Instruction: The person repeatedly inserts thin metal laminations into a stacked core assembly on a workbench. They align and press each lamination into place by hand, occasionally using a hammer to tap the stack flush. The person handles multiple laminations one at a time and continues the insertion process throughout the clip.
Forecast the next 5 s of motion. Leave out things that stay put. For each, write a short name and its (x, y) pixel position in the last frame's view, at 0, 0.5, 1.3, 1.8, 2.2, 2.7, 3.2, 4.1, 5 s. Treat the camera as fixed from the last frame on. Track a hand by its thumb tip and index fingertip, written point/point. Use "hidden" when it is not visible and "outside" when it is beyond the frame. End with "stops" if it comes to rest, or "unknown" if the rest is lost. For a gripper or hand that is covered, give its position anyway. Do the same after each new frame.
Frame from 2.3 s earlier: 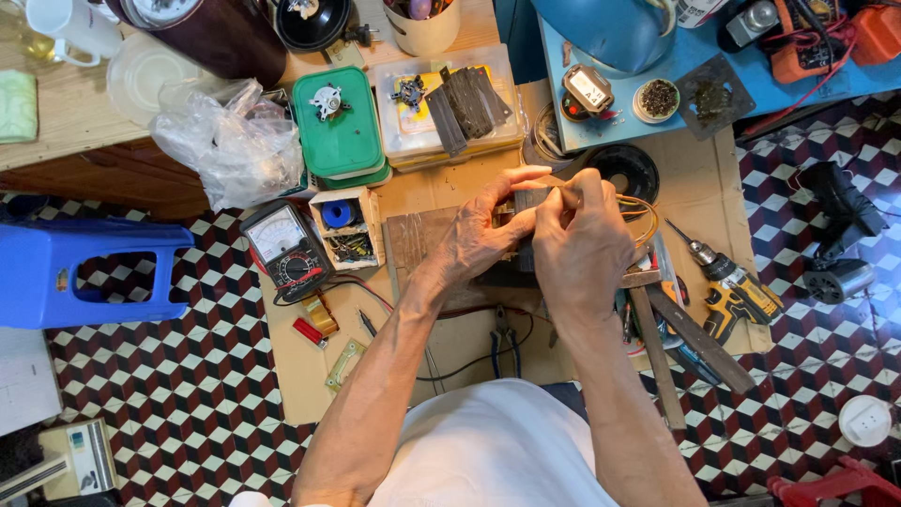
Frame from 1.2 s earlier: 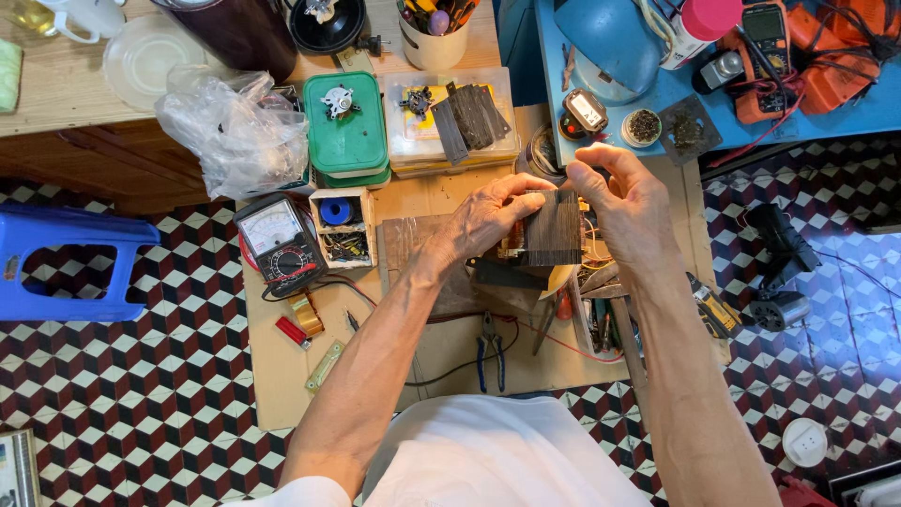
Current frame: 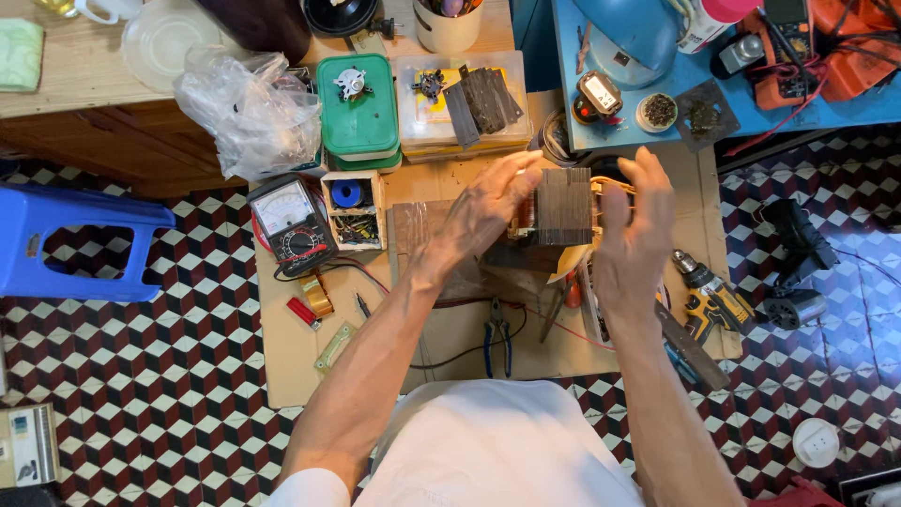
thin dark metal lamination strip: hidden (496, 278) (505, 294) (540, 296) (591, 264) (621, 207) (619, 211) (604, 211) (601, 212)
left hand: (530, 176)/(533, 156) (473, 262)/(464, 255) (468, 250)/(461, 255) (537, 293)/(539, 282) (547, 253)/(545, 230) (551, 198)/(553, 190) (558, 191)/(554, 186) (544, 187)/(548, 188) (544, 189)/(548, 190)
right hand: (613, 196)/(625, 176) (514, 293)/(521, 274) (522, 305)/(530, 298) (540, 314)/(537, 304) (581, 275)/(584, 270) (613, 205)/(614, 194) (609, 206)/(610, 194) (595, 210)/(604, 198) (591, 210)/(602, 199)

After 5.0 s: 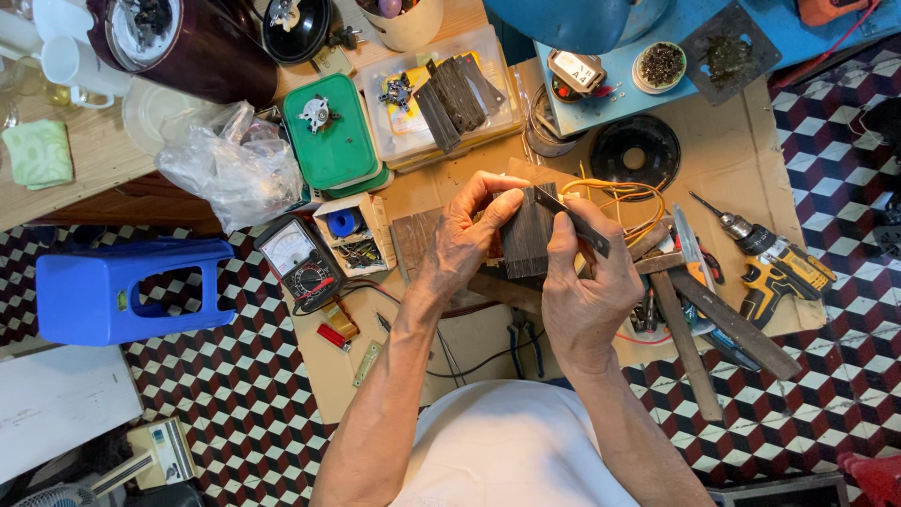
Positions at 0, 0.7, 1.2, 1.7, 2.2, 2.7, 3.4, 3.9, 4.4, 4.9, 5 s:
thin dark metal lamination strip: (572, 221) (543, 223) (541, 219) (541, 220) (526, 198) (533, 198) hidden hidden hidden hidden hidden
thin dark metal lamination strip: hidden hidden hidden hidden (507, 283) (507, 283) (507, 283) (512, 291) (507, 341) (656, 231) (628, 212)
left hand: (512, 195)/(523, 190) (518, 199)/(525, 190) (526, 204)/(527, 189) (523, 209)/(529, 187) (518, 208)/(527, 191) (518, 217)/(528, 196) (512, 220)/(519, 192) (471, 274)/(469, 264) (490, 317)/(488, 311) (510, 202)/(510, 177) (521, 195)/(525, 180)
right hand: (560, 220)/(572, 205) (543, 221)/(548, 210) (542, 237)/(545, 218) (545, 225)/(548, 210) (527, 190)/(538, 176) (533, 201)/(552, 152) (524, 199)/(553, 158) (535, 332)/(543, 310) (510, 353)/(515, 343) (628, 232)/(638, 217) (607, 213)/(614, 195)

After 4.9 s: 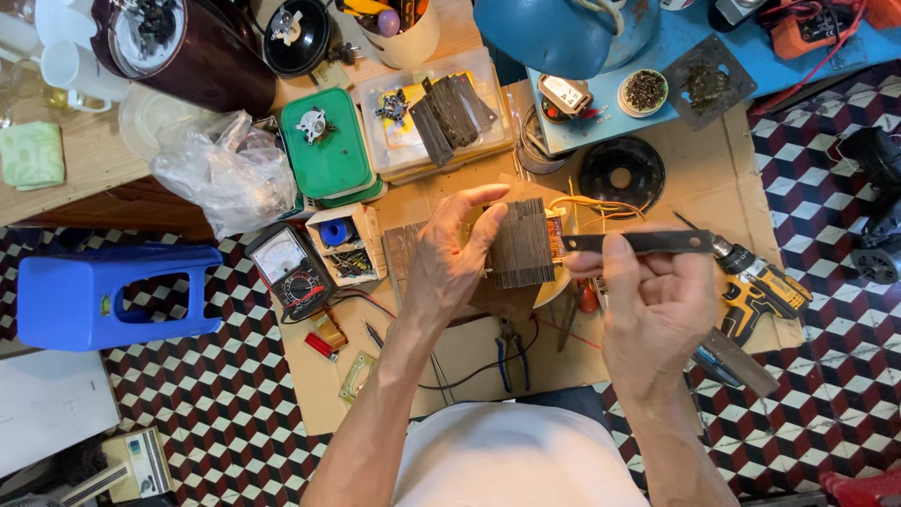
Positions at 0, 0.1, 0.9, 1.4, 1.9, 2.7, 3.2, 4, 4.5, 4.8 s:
thin dark metal lamination strip: (638, 242) (612, 224) (574, 227) (566, 232) (537, 229) (538, 208) (536, 199) hidden hidden hidden
left hand: (500, 211)/(501, 188) (511, 205)/(515, 191) (517, 206)/(521, 201) (516, 207)/(517, 200) (515, 207)/(516, 201) (507, 216)/(521, 208) (505, 217)/(519, 211) (497, 220)/(518, 215) (450, 158)/(427, 163) (467, 163)/(434, 168)
right hand: (611, 242)/(621, 229) (591, 223)/(598, 207) (558, 218)/(570, 204) (549, 222)/(558, 214) (534, 230)/(536, 229) (541, 199)/(534, 198) (525, 203)/(532, 173) (529, 215)/(540, 196) (531, 216)/(549, 188) (553, 213)/(567, 183)

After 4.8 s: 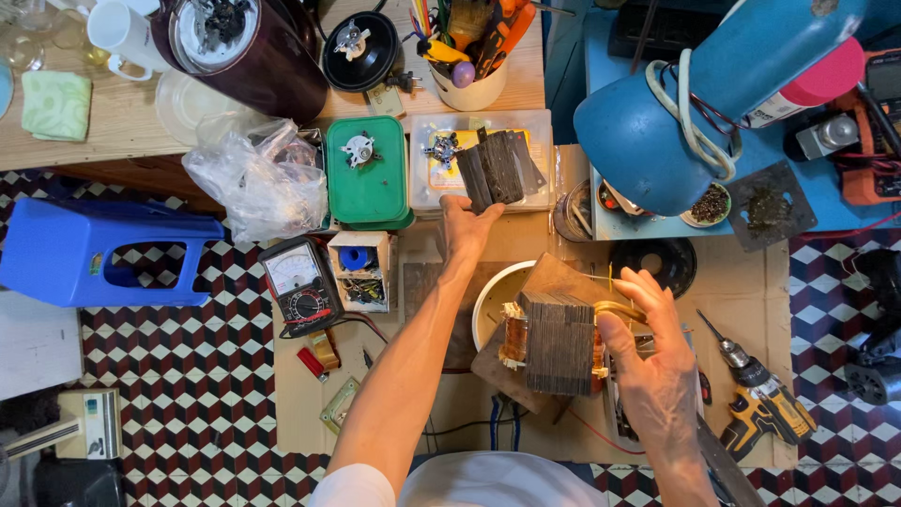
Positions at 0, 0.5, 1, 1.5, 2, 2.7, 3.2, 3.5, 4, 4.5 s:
small bunch of dark metal lamination strips: (474, 179) (469, 179) (434, 235) (491, 390) (505, 370) (521, 379) stops
thin dark metal lamination strip: hidden hidden hidden hidden hidden (502, 426) (666, 373) (653, 349) (622, 345) (589, 344)
left hand: (500, 208)/(464, 205) (479, 206)/(462, 198) (436, 281)/(440, 267) (490, 417)/(494, 401) (475, 377)/(468, 346) (473, 407)/(481, 388) (552, 317)/(553, 284) (557, 312)/(557, 292) (563, 315)/(561, 287) (562, 317)/(566, 284)
right hand: (600, 320)/(617, 286) (652, 349)/(662, 318) (665, 403)/(649, 387) (513, 408)/(518, 394) (512, 386)/(510, 368) (506, 444)/(512, 433) (653, 387)/(670, 368) (642, 344)/(670, 334) (606, 336)/(632, 335) (582, 338)/(599, 347)

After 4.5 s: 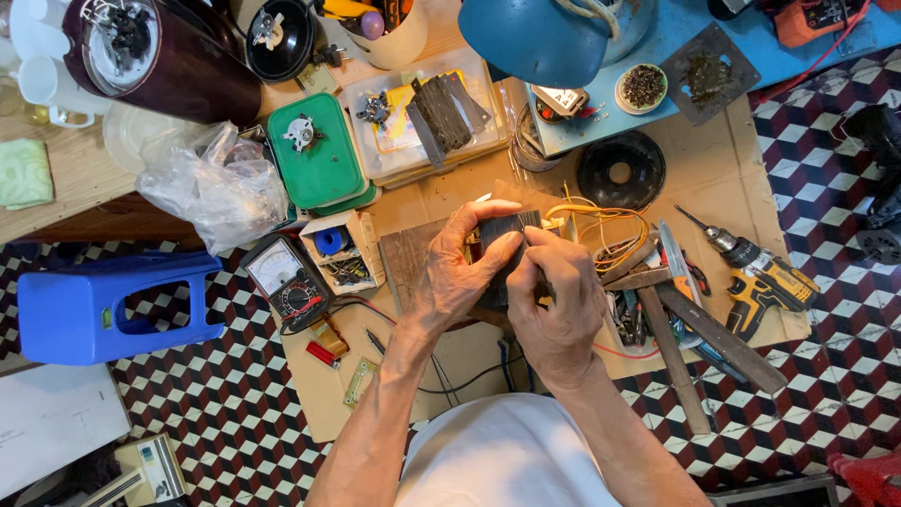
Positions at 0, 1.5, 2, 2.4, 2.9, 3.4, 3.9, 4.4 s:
small bunch of dark metal lamination strips: (500, 317) (500, 317) (500, 317) (500, 317) (500, 317) (500, 317) (488, 298) (507, 312)
thin dark metal lamination strip: (532, 253) hidden (531, 234) (534, 229) (531, 224) hidden hidden hidden
left hand: (512, 242)/(509, 211) (509, 248)/(505, 202) (513, 256)/(522, 224) (511, 255)/(522, 222) (516, 257)/(523, 227) (465, 246)/(471, 220) (458, 296)/(459, 279) (443, 331)/(448, 309)
right hand: (528, 253)/(538, 252) (522, 237)/(525, 221) (547, 212)/(548, 203) (537, 220)/(543, 199) (531, 221)/(550, 195) (565, 272)/(584, 258) (504, 319)/(505, 305) (519, 352)/(518, 339)

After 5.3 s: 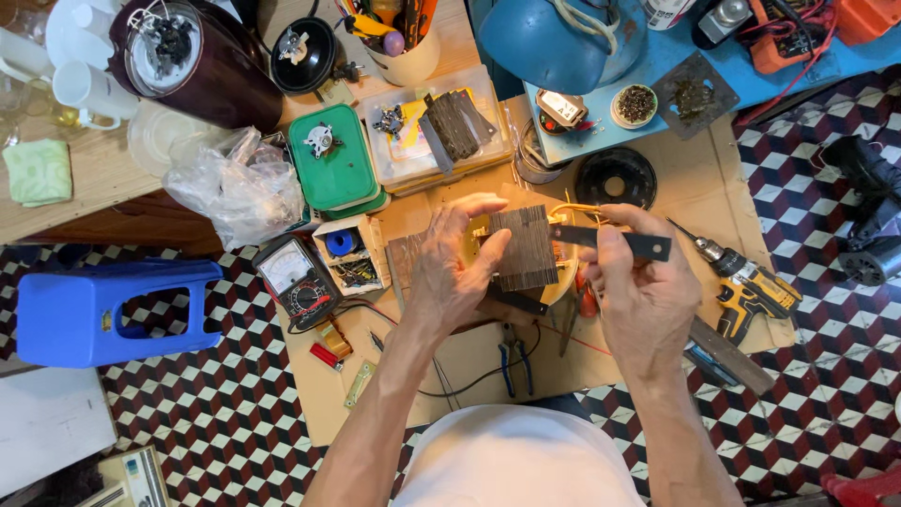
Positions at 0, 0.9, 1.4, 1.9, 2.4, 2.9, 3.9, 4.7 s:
thin dark metal lamination strip: (610, 241) (576, 234) (539, 233) (534, 216) (529, 201) hidden hidden hidden
left hand: (508, 236)/(500, 205) (528, 224)/(521, 203) (527, 226)/(520, 204) (523, 233)/(523, 201) (522, 233)/(527, 204) (520, 238)/(526, 212) (454, 259)/(455, 256) (470, 277)/(467, 276)
right hand: (606, 236)/(603, 220) (569, 234)/(577, 216) (540, 245)/(548, 226) (527, 209)/(538, 204) (533, 199)/(526, 183) (534, 213)/(539, 185) (580, 283)/(584, 281) (573, 301)/(571, 302)

